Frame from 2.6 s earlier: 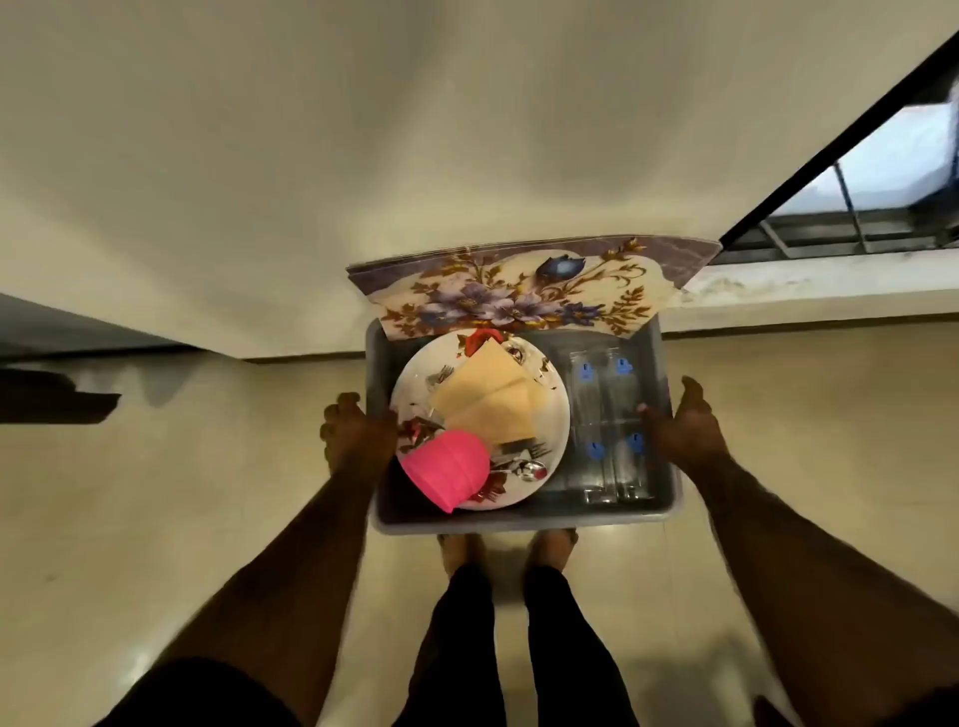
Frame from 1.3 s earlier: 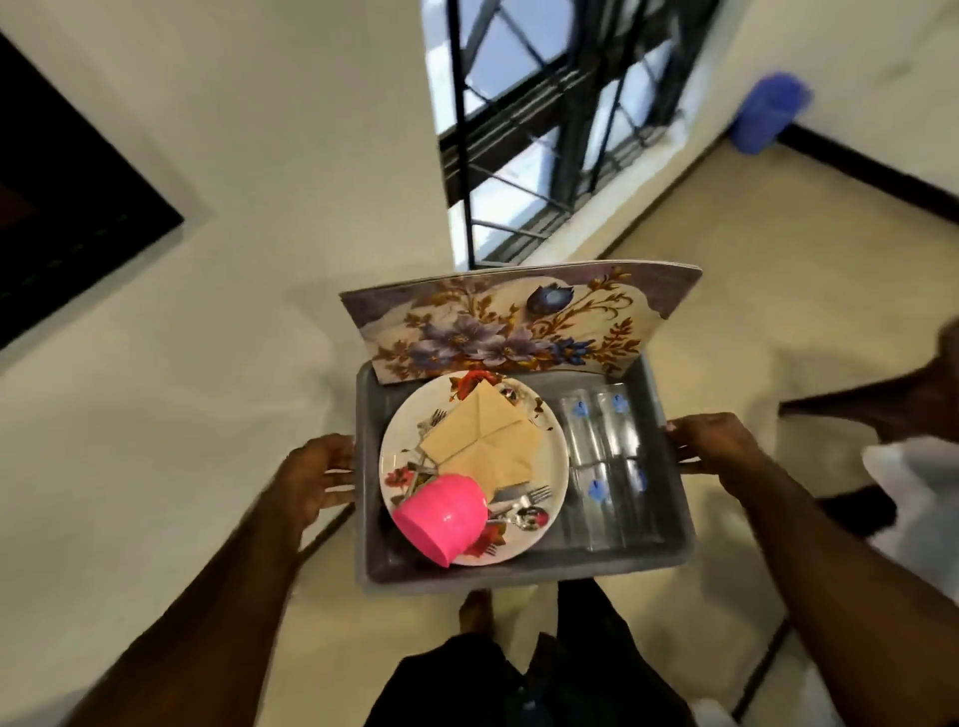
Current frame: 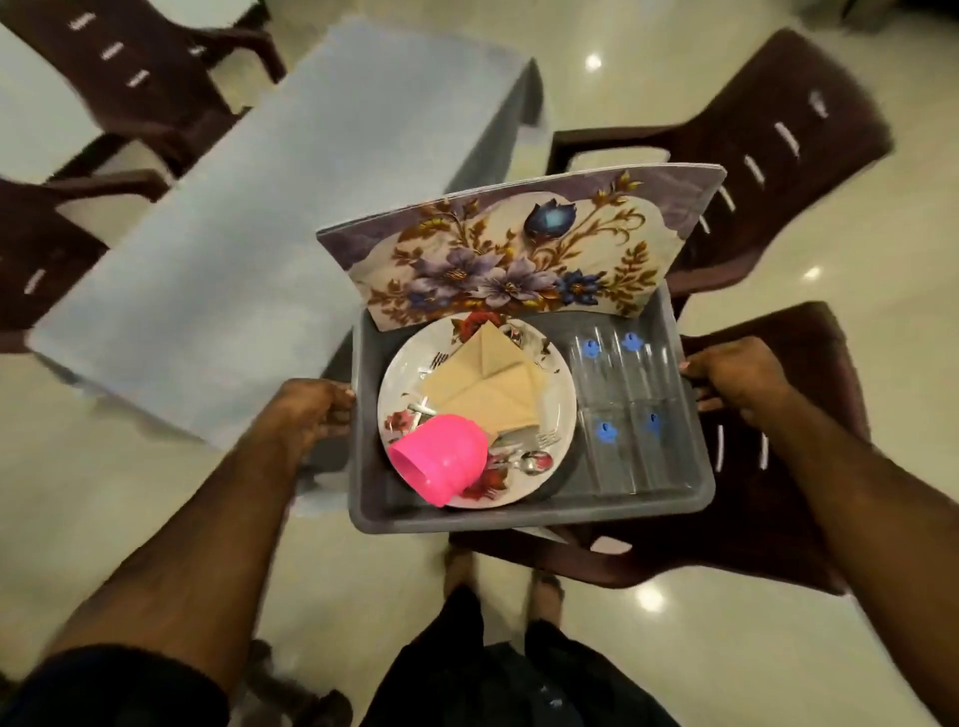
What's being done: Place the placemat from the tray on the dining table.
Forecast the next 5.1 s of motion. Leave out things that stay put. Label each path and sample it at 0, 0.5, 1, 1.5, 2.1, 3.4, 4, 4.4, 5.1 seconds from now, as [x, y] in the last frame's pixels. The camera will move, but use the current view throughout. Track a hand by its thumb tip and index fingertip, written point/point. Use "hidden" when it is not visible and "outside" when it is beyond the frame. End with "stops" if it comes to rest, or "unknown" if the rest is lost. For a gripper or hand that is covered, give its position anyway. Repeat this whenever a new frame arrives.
grey plastic tray with tableware: [530, 415] [549, 430] [531, 435] stops
floral placemat: hidden hidden hidden hidden hidden hidden [295, 354] [292, 347] [221, 312]
floral placemat: [517, 249] [580, 302] [565, 335] [560, 339] [600, 334] [115, 435] [149, 297] [163, 260] [32, 196]
left hand: [351, 405]/[358, 397] [420, 379]/[426, 377] [430, 387]/[438, 386] [445, 389]/[440, 389] [540, 326]/[538, 319] [39, 444]/[44, 438] [109, 298]/[111, 297] [127, 266]/[131, 266] [24, 169]/[48, 160]
right hand: [687, 371]/[687, 376] [680, 436]/[680, 435] [637, 447]/[636, 444] [620, 439]/[626, 447] [579, 403]/[585, 404] [270, 419]/[270, 415] [323, 350]/[323, 349] [320, 351]/[321, 348] [122, 184]/[98, 95]

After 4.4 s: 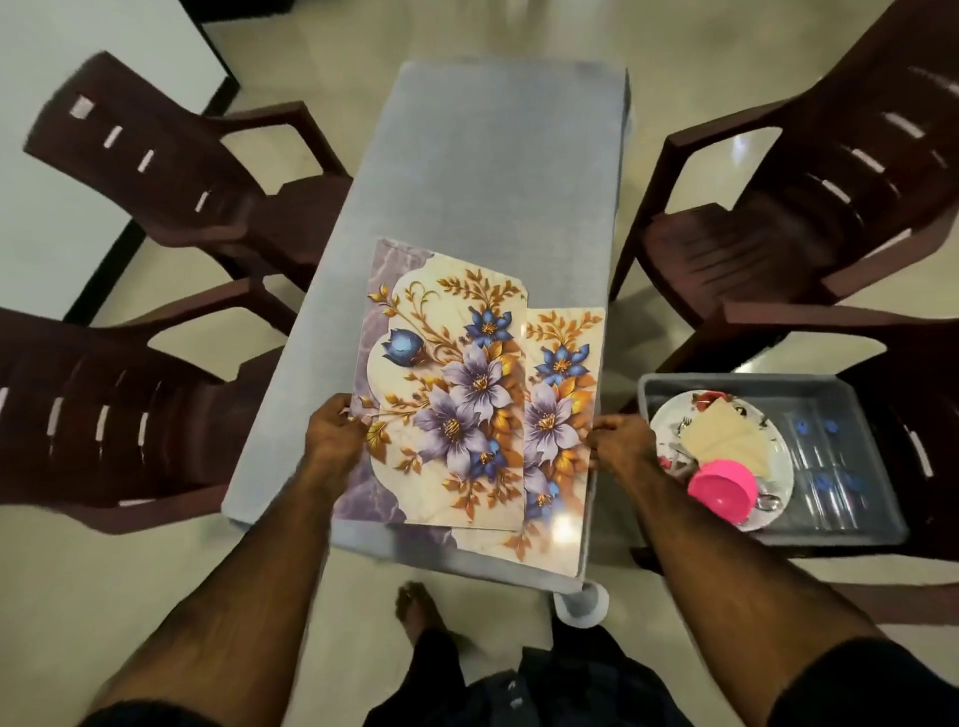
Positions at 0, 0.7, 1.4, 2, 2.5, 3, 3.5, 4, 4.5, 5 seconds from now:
floral placemat: [542, 442] [473, 426] stops
floral placemat: [437, 390] [317, 359] [304, 323] [257, 328] [253, 375] [314, 399] [291, 393] [275, 386] hidden hidden
floral placemat: hidden hidden hidden hidden hidden [205, 354] [161, 325] outside outside outside
left hand: [377, 404]/[373, 402] [268, 327]/[293, 309] [233, 305]/[182, 281] [205, 350]/[229, 345] [182, 364]/[210, 360] [192, 352]/[198, 346] [117, 314]/[125, 316] outside outside outside
right hand: [583, 440]/[587, 438] [404, 318]/[392, 222] [385, 287]/[397, 278] [375, 356]/[378, 344] [372, 403]/[382, 401] [389, 412]/[405, 414] [305, 461]/[340, 405] [156, 444]/[209, 397] outside outside

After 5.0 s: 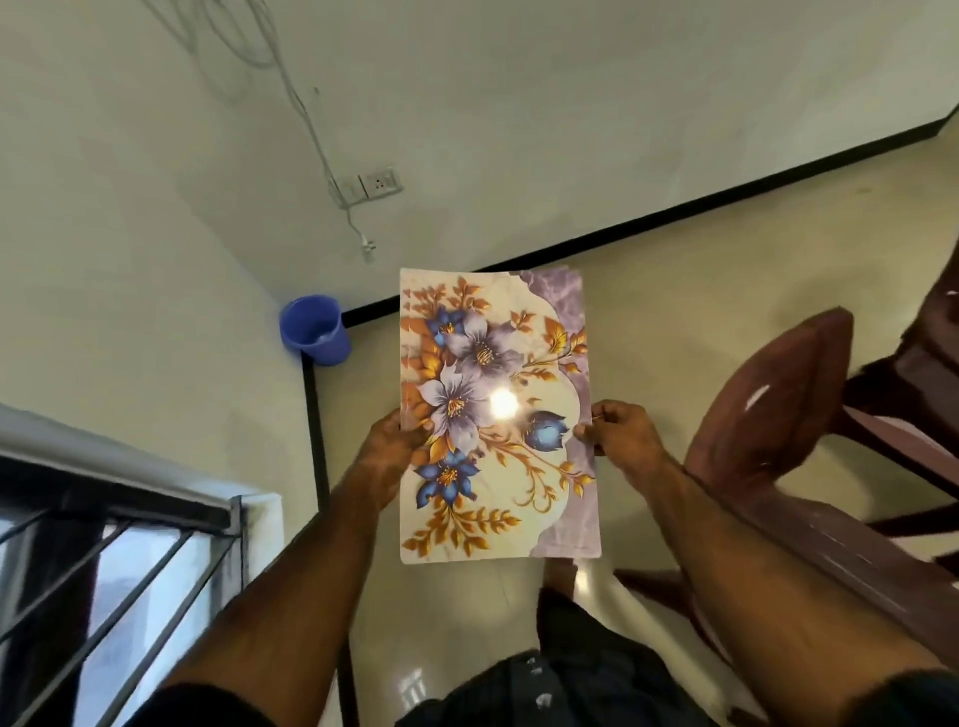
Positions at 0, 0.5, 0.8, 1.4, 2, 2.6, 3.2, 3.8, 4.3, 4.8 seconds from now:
floral placemat: [498, 415] [535, 271] [584, 224] [765, 118] [931, 73] outside outside outside outside outside
left hand: [436, 423]/[440, 413] [473, 246]/[470, 248] [530, 191]/[534, 183] [716, 78]/[712, 80] [887, 30]/[892, 29] outside outside outside outside unknown
right hand: [574, 433]/[578, 428] [593, 265]/[596, 265] [634, 222]/[637, 224] [799, 134]/[803, 138] outside outside outside outside outside outside

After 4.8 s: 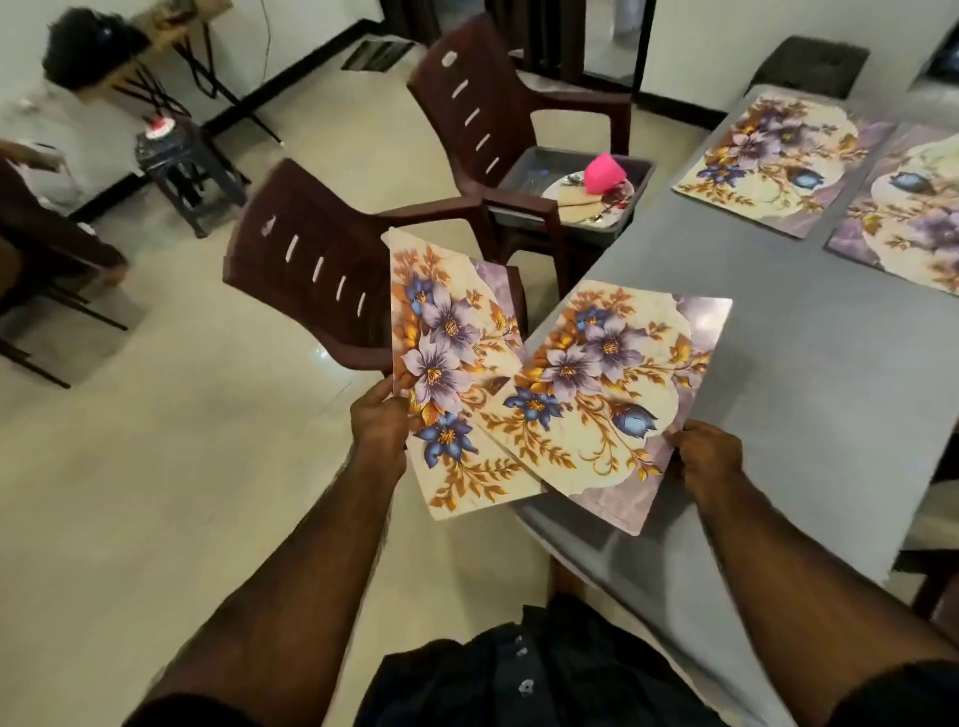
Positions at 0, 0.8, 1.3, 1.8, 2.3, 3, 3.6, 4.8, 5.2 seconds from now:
floral placemat: [607, 393] [595, 363] [602, 371] [602, 371] [602, 371] [602, 371] [602, 371] [621, 350] [610, 367]
floral placemat: [457, 372] [490, 255] [631, 307] [787, 483] [741, 474] [740, 480] [739, 491] [802, 541] [802, 541]
left hand: [418, 380]/[420, 377] [402, 213]/[409, 211] [519, 214]/[542, 204] [662, 452]/[678, 415] [652, 520]/[673, 460] [648, 527]/[679, 471] [642, 537]/[667, 473] [515, 371]/[548, 332] [500, 386]/[535, 345]
right hand: [664, 436]/[667, 434] [571, 357]/[620, 345] [624, 264]/[634, 252] [893, 578]/[896, 576] [796, 604]/[850, 565] [806, 630]/[840, 578] [790, 650]/[842, 591] [626, 437]/[662, 386] [613, 458]/[658, 410]

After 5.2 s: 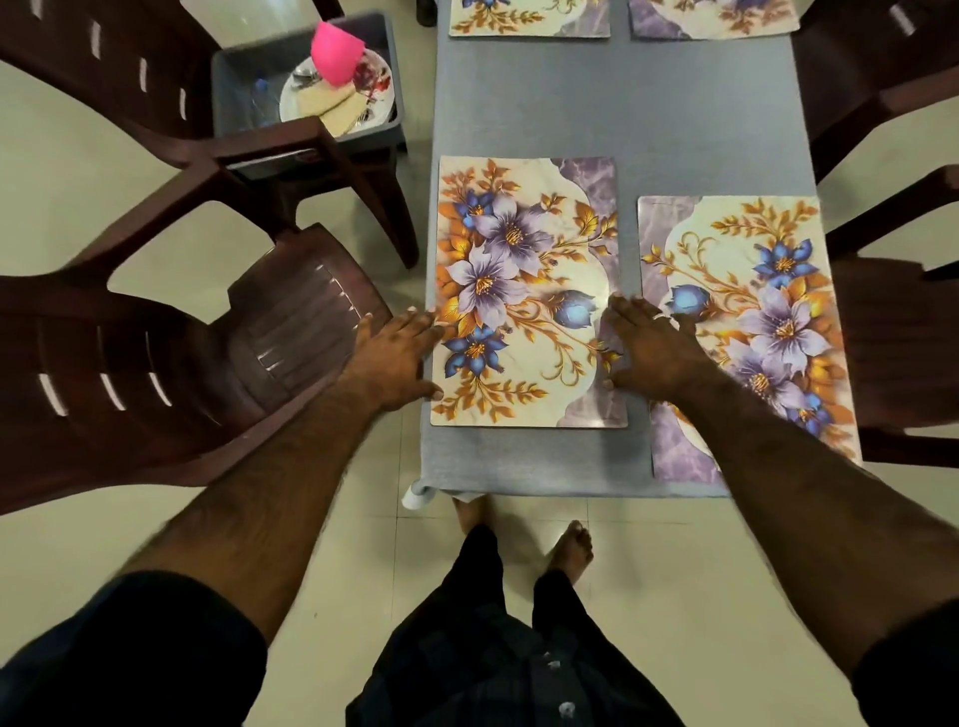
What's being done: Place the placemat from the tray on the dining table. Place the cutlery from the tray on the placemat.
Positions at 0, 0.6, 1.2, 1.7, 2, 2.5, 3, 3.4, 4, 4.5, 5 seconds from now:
left hand: [444, 391]/[447, 319] [444, 391]/[444, 320] [381, 536]/[340, 465] outside/[119, 726] outside outside outside outside outside outside outside
right hand: [604, 382]/[610, 306] [599, 383]/[607, 303] [467, 497]/[463, 425] [239, 675]/[221, 606] [104, 710]/[133, 660] outside outside outside outside outside outside

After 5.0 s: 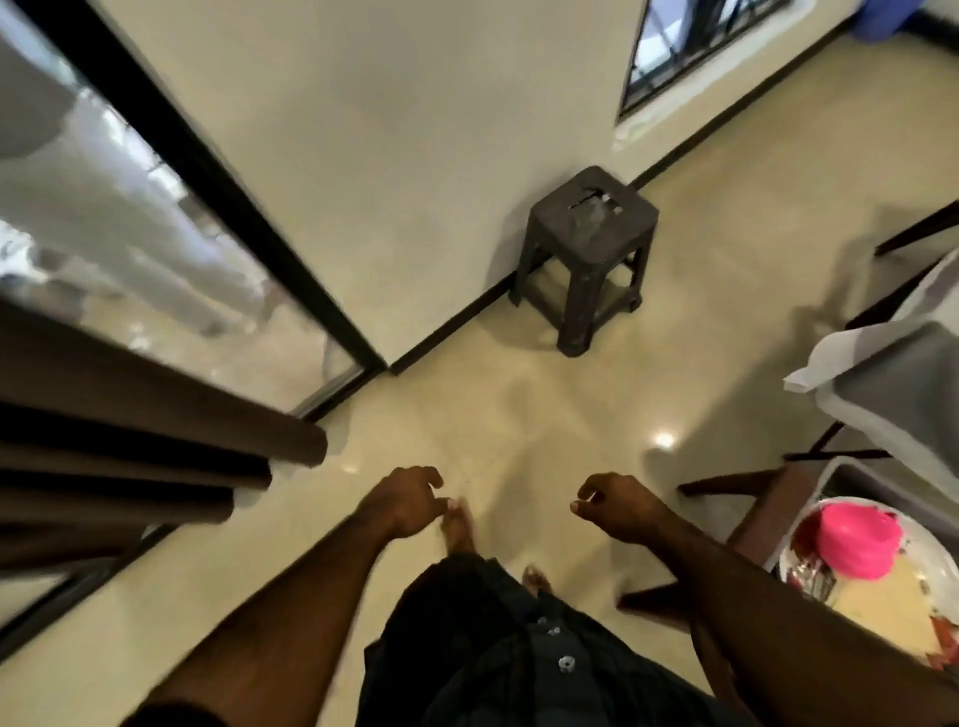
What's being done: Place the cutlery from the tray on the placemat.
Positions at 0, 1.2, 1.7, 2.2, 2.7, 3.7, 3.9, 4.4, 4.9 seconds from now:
left hand: [455, 505]/[440, 491] outside outside outside outside outside outside outside outside
right hand: [569, 508]/[581, 504] outside outside outside outside outside outside outside outside

